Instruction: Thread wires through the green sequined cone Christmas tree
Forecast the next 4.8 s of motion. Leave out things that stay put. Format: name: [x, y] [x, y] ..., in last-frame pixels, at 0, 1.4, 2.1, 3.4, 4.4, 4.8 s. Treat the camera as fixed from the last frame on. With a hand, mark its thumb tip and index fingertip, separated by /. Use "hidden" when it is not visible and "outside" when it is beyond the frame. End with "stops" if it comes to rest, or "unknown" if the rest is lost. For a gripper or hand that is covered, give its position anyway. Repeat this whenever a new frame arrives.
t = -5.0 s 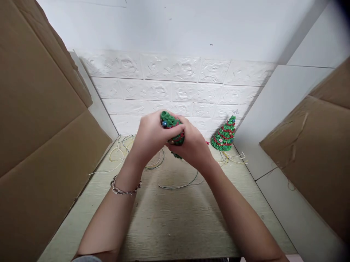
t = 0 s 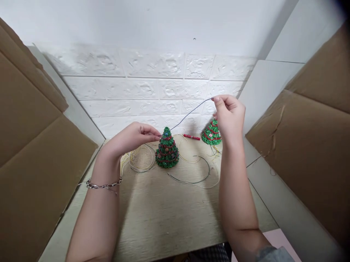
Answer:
dark blue wire: [190, 113] [173, 110] [178, 102] [187, 118] [186, 113] [182, 117]
silver star tree topper: hidden [192, 135] hidden hidden [184, 140] [179, 143]
left hand: [164, 139]/[163, 140] [177, 113]/[177, 118] [169, 114]/[173, 119] [171, 112]/[171, 114] [172, 115]/[175, 114] [172, 113]/[171, 120]
right hand: [217, 95]/[210, 101] [169, 121]/[170, 113] [178, 103]/[176, 108] [171, 106]/[171, 114] stops

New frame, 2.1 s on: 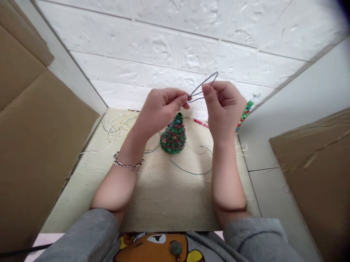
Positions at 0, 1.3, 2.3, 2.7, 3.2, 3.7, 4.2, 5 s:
dark blue wire: [206, 82] [213, 112] [213, 102] [205, 106] [203, 99] [212, 95] [187, 101] [176, 105]
silver star tree topper: hidden hidden [199, 137] [191, 138] [182, 139] [204, 132] hidden hidden
left hand: [188, 98]/[191, 105] [192, 98]/[192, 100] [192, 101]/[195, 99] [192, 98]/[188, 105] [190, 96]/[186, 102] [187, 106]/[186, 108] [185, 112]/[181, 118] [181, 122]/[179, 124]
right hand: [207, 85]/[199, 90] [197, 91]/[192, 100] [194, 89]/[189, 102] [191, 90]/[187, 99] [190, 87]/[181, 95] [200, 89]/[197, 98] [182, 104]/[184, 110] [178, 111]/[179, 115]

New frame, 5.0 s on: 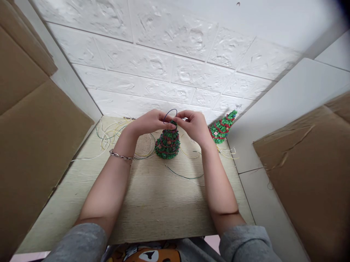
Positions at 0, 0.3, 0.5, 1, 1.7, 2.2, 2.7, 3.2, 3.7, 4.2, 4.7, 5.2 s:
dark blue wire: [171, 112] [179, 118] [178, 115] [177, 119] [168, 122] [164, 123] [181, 119] [173, 120] [183, 127] [177, 120] [180, 116] [183, 114]
silver star tree topper: hidden hidden hidden hidden hidden hidden hidden [189, 143] [207, 148] [203, 151] [198, 153] [211, 154]
left hand: [176, 128]/[174, 130] [175, 128]/[178, 124] [174, 120]/[180, 114] [176, 115]/[177, 118] [179, 118]/[175, 122] [172, 121]/[174, 124] [175, 118]/[174, 122] [174, 120]/[180, 116] [177, 115]/[180, 116] [178, 118]/[179, 122] [179, 116]/[180, 118] [179, 120]/[178, 120]
right hand: [174, 118]/[174, 122] [174, 118]/[172, 122] [174, 118]/[172, 120] [174, 120]/[175, 115] [174, 119]/[173, 119] [170, 120]/[169, 120] [177, 114]/[178, 115] [174, 119]/[173, 121] [188, 110]/[183, 118] [178, 121]/[175, 117] [180, 113]/[179, 117] [190, 114]/[187, 120]

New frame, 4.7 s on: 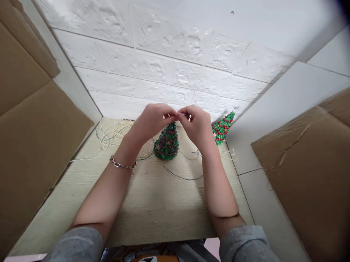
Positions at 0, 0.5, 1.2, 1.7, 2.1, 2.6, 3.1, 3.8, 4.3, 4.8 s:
dark blue wire: [178, 116] [181, 115] [182, 119] [180, 118] [185, 116] [184, 117] [189, 111] hidden hidden hidden
silver star tree topper: [196, 154] [209, 154] [202, 150] hidden hidden hidden [201, 119] [181, 109] [174, 116] [178, 115]
left hand: [178, 117]/[178, 119] [178, 121]/[176, 121] [178, 122]/[175, 123] [177, 120]/[175, 124] [176, 121]/[177, 119] [181, 119]/[181, 121] [183, 113]/[180, 120] [178, 119]/[178, 117] [177, 122]/[176, 122] [178, 122]/[173, 125]
right hand: [178, 114]/[177, 118] [188, 115]/[185, 120] [188, 118]/[189, 124] [182, 122]/[177, 117] [193, 119]/[192, 124] [186, 116]/[187, 120] [197, 126]/[205, 101] [180, 113]/[175, 105] [173, 116]/[171, 116] [178, 115]/[173, 112]

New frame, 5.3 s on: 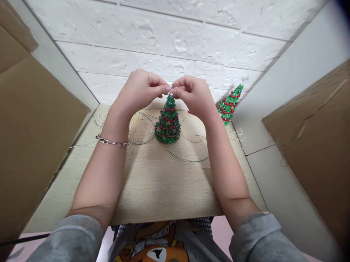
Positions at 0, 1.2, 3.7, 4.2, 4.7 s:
green and white wire pair: [200, 161] [200, 161] [200, 161] [200, 161] [206, 140]

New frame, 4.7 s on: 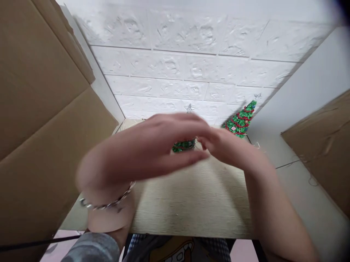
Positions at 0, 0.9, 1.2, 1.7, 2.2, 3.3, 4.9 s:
green and white wire pair: [224, 153] [245, 84] [217, 106] [196, 123] [219, 146] [211, 115] [219, 145]
left hand: [204, 141]/[207, 133] [198, 107]/[195, 115] [180, 115]/[178, 122] [197, 115]/[198, 113] [193, 124]/[194, 125] [203, 117]/[207, 115] unknown
right hand: [200, 140]/[195, 143] [228, 75]/[205, 94] [259, 76]/[234, 91] [193, 126]/[198, 138] [201, 114]/[199, 124] [198, 116]/[198, 122] [204, 116]/[202, 121]

